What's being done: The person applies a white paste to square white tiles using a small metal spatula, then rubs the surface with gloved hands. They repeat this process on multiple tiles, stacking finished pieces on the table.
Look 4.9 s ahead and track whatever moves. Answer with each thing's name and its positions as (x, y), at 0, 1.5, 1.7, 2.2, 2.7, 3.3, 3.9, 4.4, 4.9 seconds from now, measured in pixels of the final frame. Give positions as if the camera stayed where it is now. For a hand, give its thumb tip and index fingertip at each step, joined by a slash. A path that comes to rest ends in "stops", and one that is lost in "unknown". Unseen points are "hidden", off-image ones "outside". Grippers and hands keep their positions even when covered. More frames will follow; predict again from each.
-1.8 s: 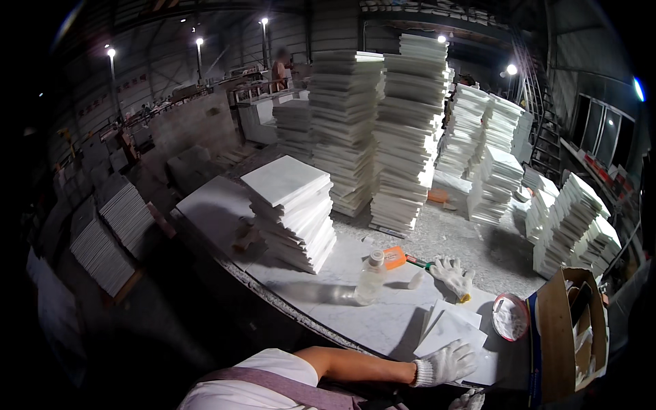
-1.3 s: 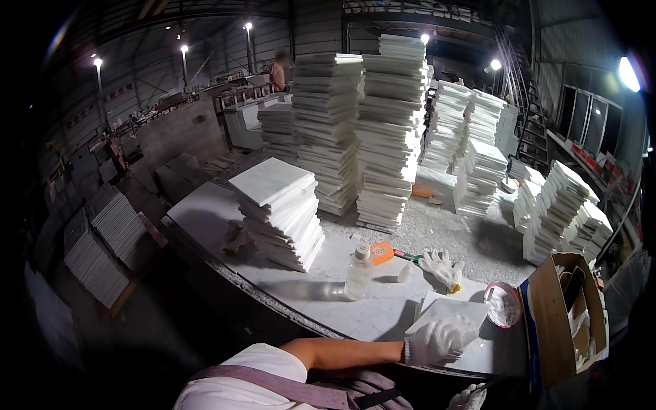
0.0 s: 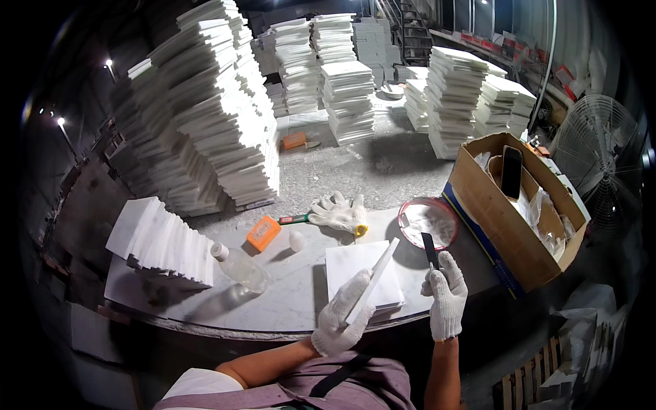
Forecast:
square white marble tile: (373, 281) (381, 291) (377, 296) (378, 295) (384, 292) (384, 290) (382, 286) (372, 291) (361, 296)
flat metal scraper blade: (430, 250) (394, 234) (386, 246) (387, 247) (399, 236) (413, 234) (447, 284) (458, 308) (441, 291)
left hand: (365, 309)/(365, 277) (371, 315)/(374, 284) (371, 315)/(373, 284) (372, 315)/(373, 283) (376, 317)/(379, 286) (382, 317)/(385, 287) (376, 313)/(374, 286) (358, 258)/(361, 262) (366, 258)/(369, 261)
right hand: (434, 272)/(439, 256) (412, 254)/(412, 239) (406, 266)/(406, 251) (405, 269)/(406, 254) (416, 257)/(414, 243) (416, 256)/(428, 234) (441, 292)/(447, 274) (456, 311)/(454, 305) (444, 308)/(445, 295)

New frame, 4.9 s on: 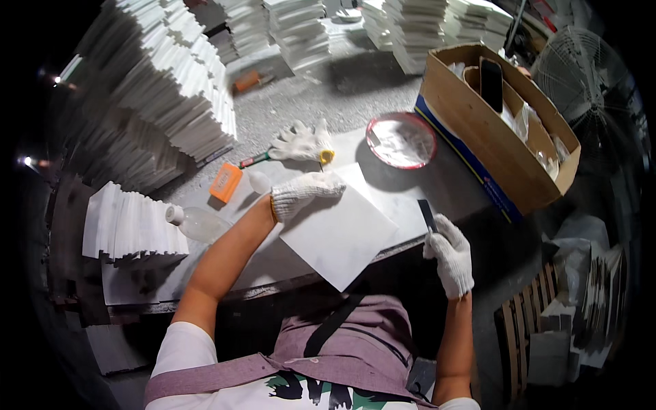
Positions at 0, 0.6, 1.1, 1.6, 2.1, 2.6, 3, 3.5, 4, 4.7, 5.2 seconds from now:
square white marble tile: (338, 232) (339, 237) (338, 240) (338, 240) (337, 241) (332, 217) (328, 201) (327, 215) (335, 216) stops
flat metal scraper blade: (427, 216) (370, 226) (367, 234) (370, 247) (376, 254) (443, 261) (446, 268) (436, 268) (409, 242) (369, 259) (406, 248)
left hand: (337, 187)/(341, 190) (356, 203)/(349, 201) (355, 203)/(348, 205) (356, 201)/(350, 203) (354, 201)/(352, 203) (336, 178)/(335, 165) (333, 228)/(346, 218) (370, 243)/(373, 224) (366, 283)/(367, 264) (369, 274)/(360, 281) (359, 290)/(357, 287)
right hand: (433, 236)/(433, 220) (392, 228)/(384, 218) (393, 238)/(383, 228) (400, 248)/(383, 239) (398, 257)/(389, 248) (438, 286)/(439, 267) (431, 293)/(432, 277) (429, 283)/(426, 273) (405, 270)/(411, 245) (368, 290)/(390, 257) (406, 274)/(415, 253)

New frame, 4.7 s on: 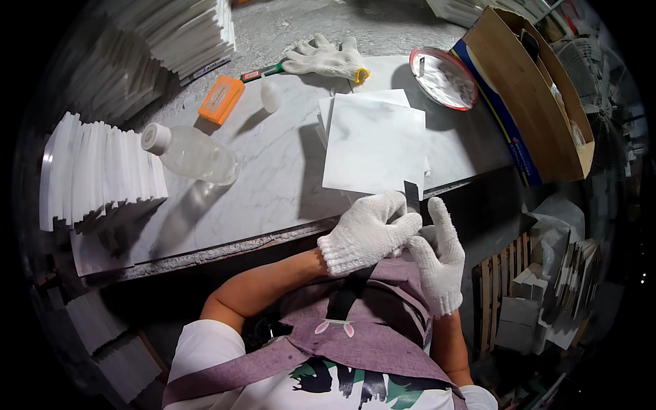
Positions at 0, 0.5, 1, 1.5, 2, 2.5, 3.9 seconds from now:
flat metal scraper blade: (413, 203) (452, 193) (423, 110) (409, 109) (409, 104) (406, 110) (484, 178)
left hand: (417, 220)/(404, 228) (403, 240)/(395, 235) (408, 218)/(419, 189) (395, 204)/(408, 186) (395, 206)/(408, 188) (396, 204)/(408, 187) (441, 238)/(446, 223)
right hand: (409, 239)/(432, 201) (453, 223)/(460, 200) (439, 135)/(438, 118) (429, 127)/(427, 114) (430, 122)/(427, 109) (428, 128)/(424, 114) (478, 204)/(479, 183)

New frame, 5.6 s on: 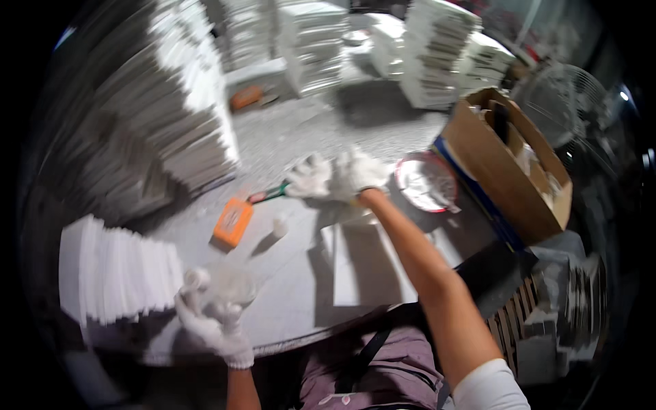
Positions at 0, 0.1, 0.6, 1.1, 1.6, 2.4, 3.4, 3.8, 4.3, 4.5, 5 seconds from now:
clear plastic bottle: (222, 288) (224, 286) (222, 281) (227, 266) (344, 241) (384, 229) (212, 275) (217, 282) stops
spare white glove with yellow cuff: (315, 177) (315, 177) (319, 176) (391, 128) (504, 270) (478, 310) (456, 276) (433, 259) (424, 255) (419, 230) (430, 261)
left hand: (239, 301)/(183, 288) (240, 298)/(187, 280) (266, 255)/(223, 228) (255, 263)/(215, 236) (339, 265)/(329, 214) (370, 248)/(372, 210) (230, 275)/(188, 267) (386, 311)/(388, 285) (388, 304)/(398, 281) (390, 298)/(400, 278) (391, 304)/(399, 281)
right hand: (346, 165)/(358, 155) (339, 175)/(352, 163) (326, 162)/(328, 164) (356, 87)/(353, 84) (531, 260)/(534, 239) (497, 303)/(499, 287) (463, 249)/(462, 236) (424, 231)/(418, 224) (426, 258)/(413, 245) (423, 228)/(414, 216) (435, 256)/(422, 242)

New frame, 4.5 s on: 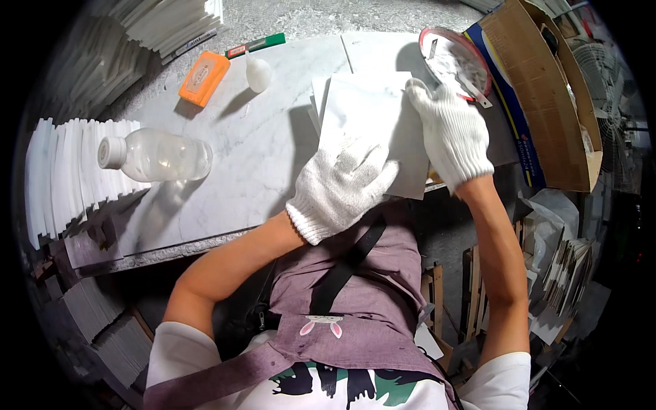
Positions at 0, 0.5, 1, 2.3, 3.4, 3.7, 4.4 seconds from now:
spare white glove with yellow cuff: (427, 111) (437, 154) (429, 130) (439, 158) (480, 111) stops
right hand: (433, 111)/(423, 94) (443, 149)/(430, 128) (435, 122)/(425, 107) (439, 148)/(427, 128) (464, 134)/(461, 111) (458, 135)/(450, 114) (468, 119)/(495, 113)

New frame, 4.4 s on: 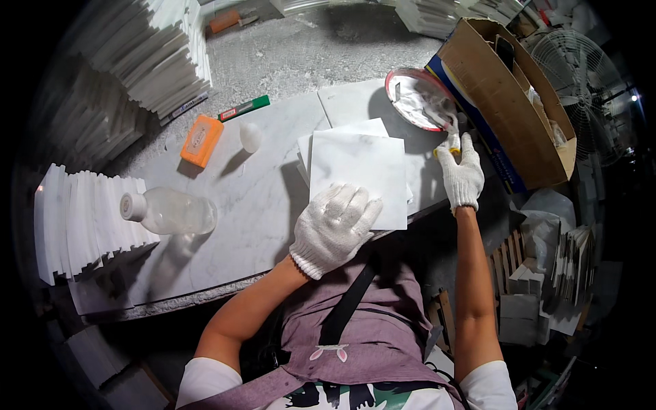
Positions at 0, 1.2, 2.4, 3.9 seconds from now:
square white marble tile: (359, 178) (362, 178) (350, 194) (136, 314)
spare white glove with yellow cuff: (451, 141) (475, 149) stops
left hand: (365, 232)/(378, 205) (380, 222)/(388, 200) (309, 200)/(271, 167) (95, 357)/(103, 349)
right hand: (442, 147)/(467, 136) (412, 203)/(413, 187) (400, 220)/(414, 190) (370, 159)/(357, 118)

